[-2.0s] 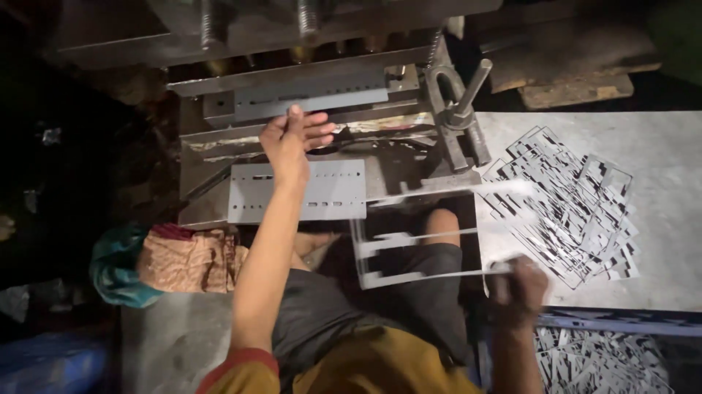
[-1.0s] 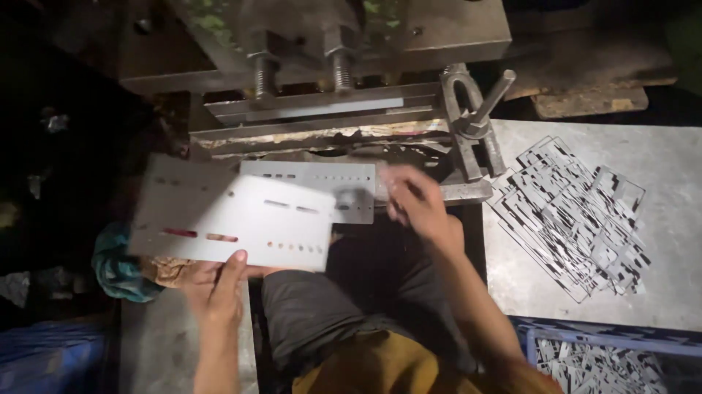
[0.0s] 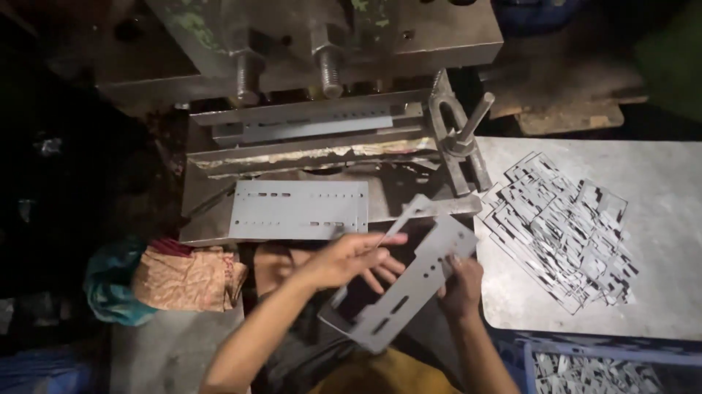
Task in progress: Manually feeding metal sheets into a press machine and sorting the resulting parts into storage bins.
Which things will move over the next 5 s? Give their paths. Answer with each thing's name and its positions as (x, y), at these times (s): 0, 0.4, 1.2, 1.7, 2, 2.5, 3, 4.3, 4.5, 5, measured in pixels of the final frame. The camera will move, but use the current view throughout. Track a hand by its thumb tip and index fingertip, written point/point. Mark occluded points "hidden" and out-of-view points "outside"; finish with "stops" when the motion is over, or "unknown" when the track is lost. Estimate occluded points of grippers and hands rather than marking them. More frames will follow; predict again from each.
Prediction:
grey perforated metal sheet: (399, 274) (306, 244) (300, 146) (312, 128) (314, 120) (320, 127) (320, 127) hidden hidden hidden
grey perforated metal sheet: (318, 120) (318, 120) (392, 279) (388, 271) (389, 274) (391, 280) (366, 278) (320, 131) (320, 131) (379, 229)
grey perforated metal sheet: (299, 209) (299, 209) (299, 209) (299, 209) (299, 209) (299, 209) (299, 209) (294, 218) (300, 210) (302, 129)
left hand: (383, 249)/(402, 238) (284, 262)/(293, 233) (287, 166)/(308, 161) (303, 131)/(325, 141) (307, 122)/(326, 139) (305, 249)/(321, 191) (328, 262)/(348, 235) (287, 254)/(305, 213) (248, 254)/(252, 238) (285, 156)/(302, 152)
right hand: (451, 255)/(435, 259) (358, 153)/(348, 145) (445, 285)/(438, 304) (444, 282)/(434, 294) (442, 282)/(435, 295) (447, 282)/(440, 292) (391, 221)/(388, 232) (476, 269)/(478, 258) (396, 219)/(389, 208) (434, 243)/(435, 245)

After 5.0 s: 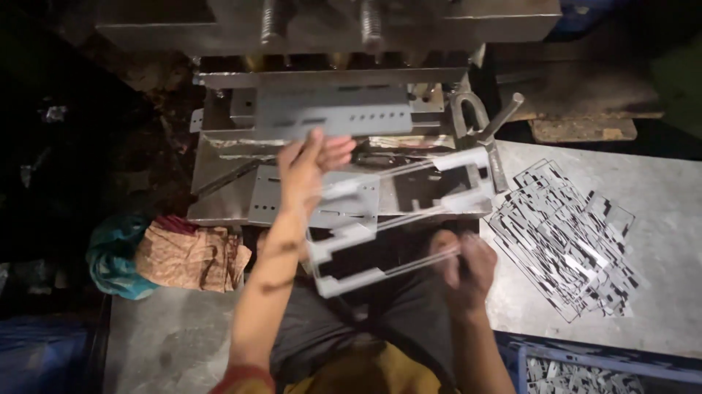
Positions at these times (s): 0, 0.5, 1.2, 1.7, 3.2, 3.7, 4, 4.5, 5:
grey perforated metal sheet: (397, 222) (588, 241) hidden hidden hidden hidden hidden hidden hidden
grey perforated metal sheet: (333, 112) (350, 110) (350, 110) (350, 110) (406, 275) (305, 235) (276, 196) (344, 110) (345, 120)
grey perforated metal sheet: (316, 199) (316, 199) (311, 189) (304, 187) (349, 112) (349, 112) (350, 121) (407, 266) (363, 258)
left hand: (312, 137)/(329, 136) (334, 233)/(353, 178) (325, 234)/(324, 184) (289, 219)/(297, 197) (380, 248)/(408, 231) (276, 252)/(280, 219) (253, 220)/(246, 190) (335, 130)/(345, 145) (328, 262)/(348, 235)
right hand: (452, 242)/(453, 245) (597, 295)/(566, 281) (407, 216)/(393, 216) (407, 202)/(395, 204) (449, 233)/(436, 242) (390, 172)/(382, 167) (385, 132)/(374, 146) (460, 284)/(449, 288) (387, 208)/(383, 218)

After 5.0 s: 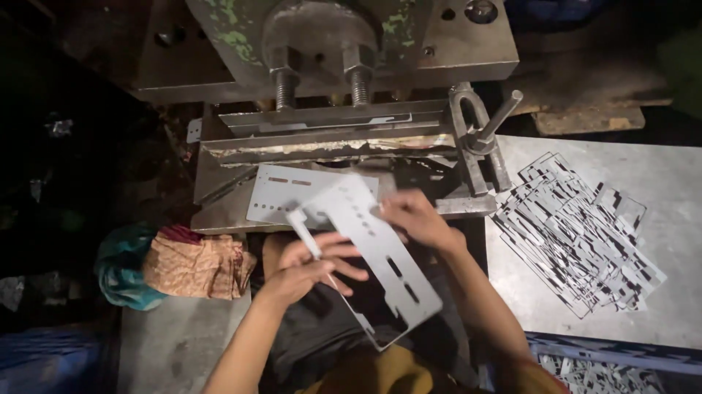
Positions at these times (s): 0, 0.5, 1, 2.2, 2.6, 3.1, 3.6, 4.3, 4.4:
grey perforated metal sheet: (336, 124) (373, 193) hidden hidden hidden hidden hidden hidden hidden
grey perforated metal sheet: (365, 260) (302, 135) (343, 109) (617, 233) hidden hidden hidden hidden hidden
grey perforated metal sheet: (307, 194) (307, 194) (335, 195) (358, 98) (129, 218) stops
left hand: (331, 268)/(349, 239) (288, 159)/(299, 143) (340, 237)/(347, 183) (340, 122)/(354, 132) (343, 256)/(352, 252) (341, 291)/(341, 286) (294, 311)/(274, 299) (241, 379)/(200, 352) (237, 379)/(202, 354)
right hand: (385, 208)/(382, 218) (447, 198)/(433, 221) (582, 287)/(547, 273) (606, 281)/(596, 286) (431, 250)/(425, 243) (358, 261)/(349, 256) (365, 263)/(357, 258) (355, 249)/(347, 249) (358, 251)/(350, 249)

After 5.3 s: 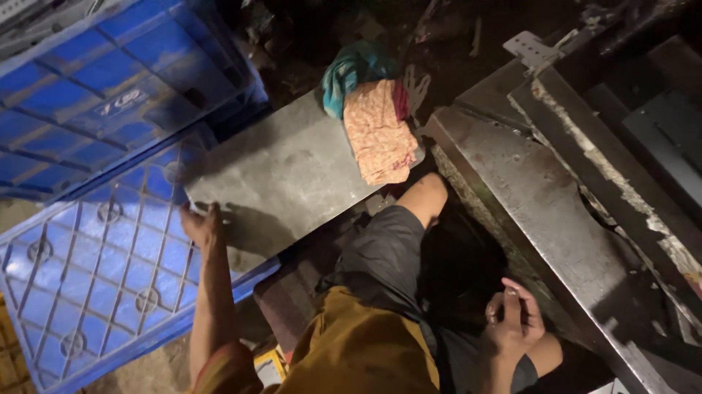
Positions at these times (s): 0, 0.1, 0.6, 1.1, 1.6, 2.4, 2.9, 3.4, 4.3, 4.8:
grey perforated metal sheet: (669, 137) (669, 137) (669, 137) (669, 137) (669, 137) outside outside (686, 178) (670, 194) outside
left hand: (216, 201)/(189, 199) (213, 203)/(186, 200) (346, 200)/(325, 156) (358, 202)/(337, 159) (402, 249)/(402, 228) (567, 237)/(586, 221) (656, 159)/(651, 171) (598, 213)/(591, 228) (417, 242)/(402, 197) (400, 228)/(391, 182)
right hand: (511, 290)/(506, 281) (512, 289)/(506, 280) (511, 296)/(505, 288) (503, 300)/(499, 291) (562, 266)/(555, 256) outside (638, 270)/(610, 248) (623, 262)/(604, 247) outside/(701, 235) outside

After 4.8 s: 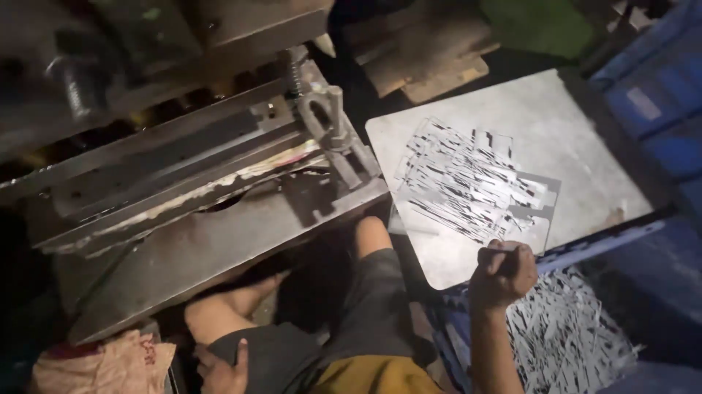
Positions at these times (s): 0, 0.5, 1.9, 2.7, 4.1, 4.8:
grey perforated metal sheet: (505, 206) (493, 195) hidden hidden hidden hidden
left hand: (246, 342)/(193, 347) (227, 357)/(201, 342) (245, 335)/(200, 340) (116, 262)/(57, 268) (22, 217)/(23, 216) (29, 229)/(6, 223)
right hand: (505, 243)/(494, 249) (388, 173)/(385, 169) (354, 165)/(359, 159) (355, 121)/(349, 127) (350, 95)/(349, 94) (322, 112)/(318, 112)

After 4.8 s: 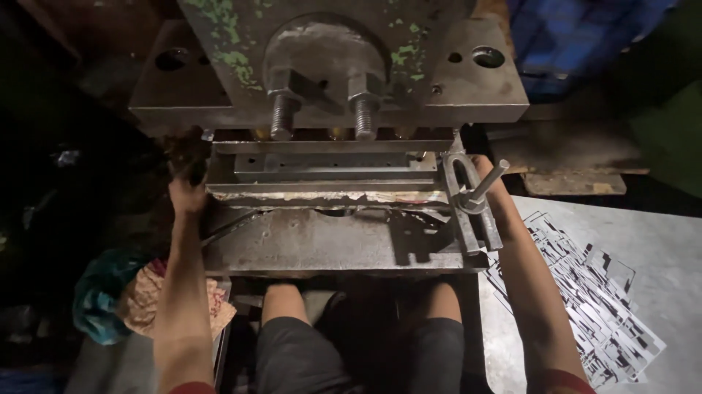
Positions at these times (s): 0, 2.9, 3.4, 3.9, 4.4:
pile of scrap metal frames: (581, 301) outside outside outside hidden
right hand: (454, 171)/(450, 169) outside outside (610, 280)/(617, 266) (472, 154)/(470, 135)

